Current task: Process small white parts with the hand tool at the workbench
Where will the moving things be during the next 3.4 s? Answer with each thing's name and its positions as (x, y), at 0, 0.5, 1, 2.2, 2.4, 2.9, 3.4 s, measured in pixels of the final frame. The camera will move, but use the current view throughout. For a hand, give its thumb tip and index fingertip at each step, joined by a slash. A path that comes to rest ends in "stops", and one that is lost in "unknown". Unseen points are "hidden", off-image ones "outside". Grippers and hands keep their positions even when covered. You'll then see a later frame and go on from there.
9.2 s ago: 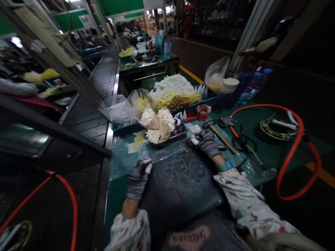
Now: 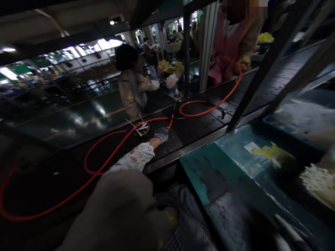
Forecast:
left hand: (171, 137)/(169, 133) (159, 148)/(161, 142) (212, 151)/(218, 148) (277, 160)/(273, 148) (278, 164)/(271, 151) (269, 161)/(265, 149) (244, 145)/(242, 140)

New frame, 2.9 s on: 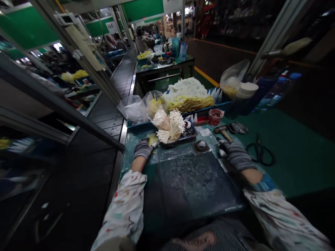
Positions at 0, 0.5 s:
left hand: (155, 144)/(149, 139) (135, 154)/(134, 151)
right hand: (220, 150)/(218, 141) (217, 137)/(215, 131)

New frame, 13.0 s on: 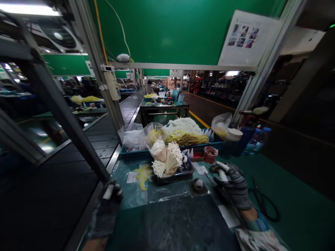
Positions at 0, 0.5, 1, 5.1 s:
right hand: (221, 170)/(215, 163) (221, 170)/(215, 163) (221, 170)/(216, 163) (216, 170)/(209, 170)

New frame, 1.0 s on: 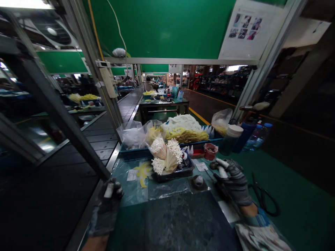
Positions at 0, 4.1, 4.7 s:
right hand: (221, 167)/(216, 160) (216, 167)/(209, 166) (218, 167)/(210, 167)

